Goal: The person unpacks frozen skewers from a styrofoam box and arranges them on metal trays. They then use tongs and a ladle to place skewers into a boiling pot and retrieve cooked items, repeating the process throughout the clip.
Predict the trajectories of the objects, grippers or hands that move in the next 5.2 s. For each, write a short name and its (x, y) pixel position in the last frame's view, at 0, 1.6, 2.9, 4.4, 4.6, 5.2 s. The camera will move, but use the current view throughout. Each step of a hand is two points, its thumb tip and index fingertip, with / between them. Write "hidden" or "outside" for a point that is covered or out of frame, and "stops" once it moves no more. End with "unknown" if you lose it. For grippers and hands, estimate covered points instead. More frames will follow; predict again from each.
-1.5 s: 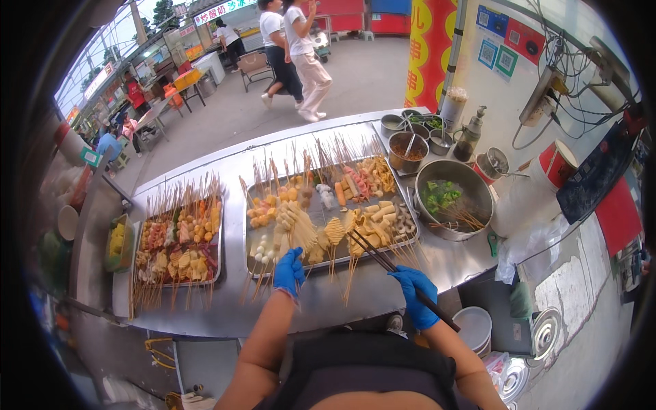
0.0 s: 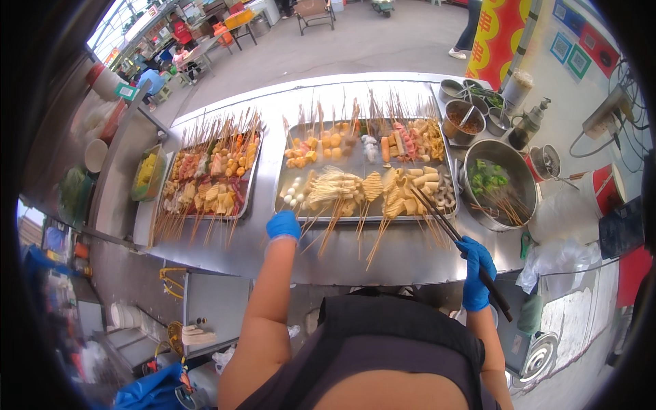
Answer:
long dark chopstick tongs: (461, 249) (399, 263) (430, 230) (464, 249) (489, 253) (492, 249)
left hand: (296, 221)/(290, 219) (322, 223)/(319, 223) (365, 229)/(354, 216) (401, 233)/(393, 224) (398, 234)/(387, 223) (430, 232)/(415, 212)
right hand: (473, 251)/(465, 246) (411, 266)/(403, 259) (419, 226)/(418, 218) (449, 250)/(450, 243) (476, 247)/(475, 239) (479, 240)/(478, 233)

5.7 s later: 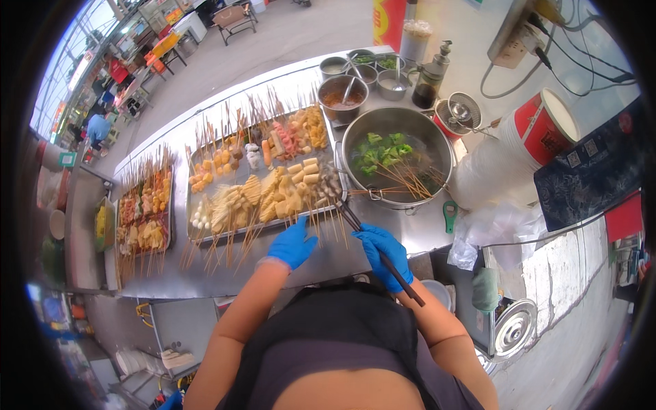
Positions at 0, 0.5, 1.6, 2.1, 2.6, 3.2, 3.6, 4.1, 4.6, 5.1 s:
long dark chopstick tongs: (377, 251) (368, 244) (391, 232) stops
steel ladle: (469, 121) (469, 121) (469, 121) (469, 121) (462, 117) (445, 147) (449, 176) (445, 178) (446, 175) (436, 177)
left hand: (315, 238)/(304, 217) (292, 257)/(289, 238) (230, 375)/(223, 364) (244, 355)/(239, 344) (257, 301)/(254, 287) (260, 283)/(259, 267) (268, 279)/(267, 263) (274, 287)/(273, 271) (277, 291)/(275, 274) (279, 293)/(277, 276)
right hand: (367, 243)/(361, 235) (373, 262)/(362, 254) (271, 344)/(251, 338) (339, 287)/(333, 274) (443, 124)/(461, 115) (451, 171)/(452, 169) (453, 191)/(451, 182) (448, 193)/(445, 184) (459, 182)/(456, 181) (443, 182)/(440, 180)

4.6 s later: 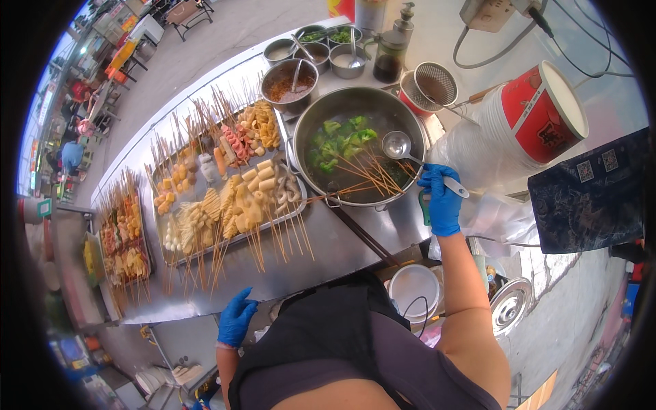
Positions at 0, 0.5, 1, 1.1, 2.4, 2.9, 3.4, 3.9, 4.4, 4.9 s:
steel ladle: (418, 161) (407, 165) (403, 163) (402, 163) (410, 159) (285, 240) (202, 386) (202, 390) (234, 316) (415, 205)
left hand: (254, 308)/(249, 291) (256, 309)/(251, 292) (257, 310)/(252, 294) (258, 310)/(252, 294) (262, 310)/(257, 295) (264, 339)/(258, 327) (311, 393)/(309, 391) (330, 394)/(335, 393) (260, 363)/(262, 363) (263, 326)/(267, 327)
right hand: (433, 172)/(430, 169) (413, 173)/(411, 170) (409, 169)/(407, 165) (408, 168)/(406, 165) (429, 159)/(424, 159) (345, 222)/(345, 214) (202, 371)/(201, 368) (203, 385)/(205, 383) (279, 288)/(269, 286) (417, 226)/(410, 218)

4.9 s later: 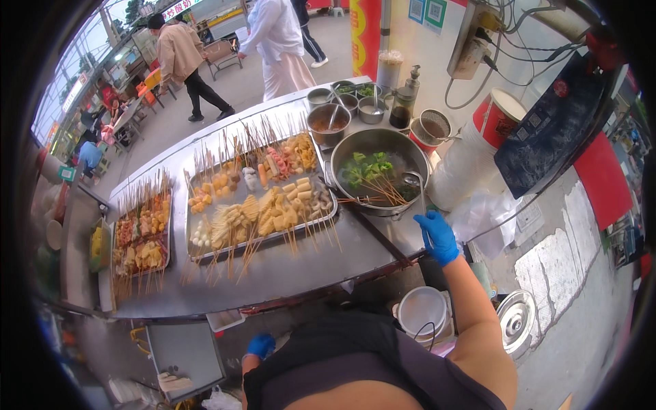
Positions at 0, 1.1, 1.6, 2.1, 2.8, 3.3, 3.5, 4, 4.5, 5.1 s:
steel ladle: (421, 200) (330, 227) hidden hidden hidden hidden hidden hidden hidden hidden
left hand: (272, 338)/(274, 341) (296, 388)/(298, 392) outside outside unknown
right hand: (423, 227)/(418, 219) (364, 250)/(350, 244) (270, 401)/(258, 403) outside outside outside outside outside outside outside

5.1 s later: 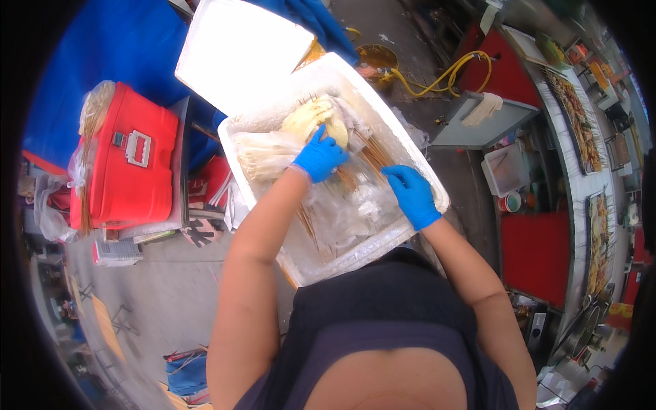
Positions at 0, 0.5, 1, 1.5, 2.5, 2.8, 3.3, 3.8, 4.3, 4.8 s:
crumpled clear plastic bag: (333, 210) (333, 210) (322, 191) (311, 186) (324, 170) (304, 172) (325, 150) stops
left hand: (331, 166)/(344, 157) (310, 161)/(329, 149) (346, 217)/(340, 211) (287, 171)/(294, 170) (332, 128)/(341, 127) (295, 151)/(300, 131) (314, 236)/(322, 221) (348, 213)/(341, 209) (353, 203)/(330, 205) (382, 203)/(359, 211)
right hand: (391, 177)/(388, 170) (382, 189)/(381, 183) (382, 187)/(383, 183) (382, 185)/(383, 184) (344, 216)/(331, 207) (336, 203)/(327, 190) (351, 162)/(348, 160) (348, 172)/(347, 170) (320, 214)/(314, 215) (340, 213)/(339, 207)

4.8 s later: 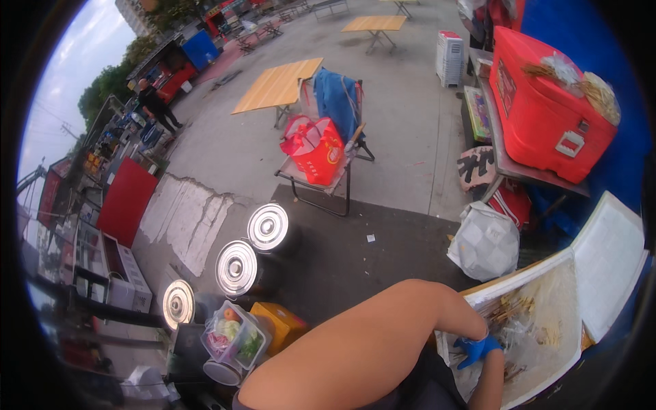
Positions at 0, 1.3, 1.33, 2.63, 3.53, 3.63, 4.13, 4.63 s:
small clear bag with a few skewers: hidden hidden hidden (472, 337) (488, 336) (490, 332) (522, 339) (579, 349)
left hand: (457, 370)/(455, 345) (476, 329)/(470, 331) (477, 330)/(471, 332) (475, 338)/(466, 340) (489, 327)/(487, 325) (502, 323)/(499, 319) (530, 332)/(519, 333) (608, 329)/(595, 331)
right hand: (465, 332)/(468, 331) (456, 335)/(460, 333) (457, 336)/(460, 334) (451, 353)/(465, 350) (482, 356)/(490, 354) (488, 356)/(493, 356) (493, 371)/(489, 354) (527, 385)/(541, 368)

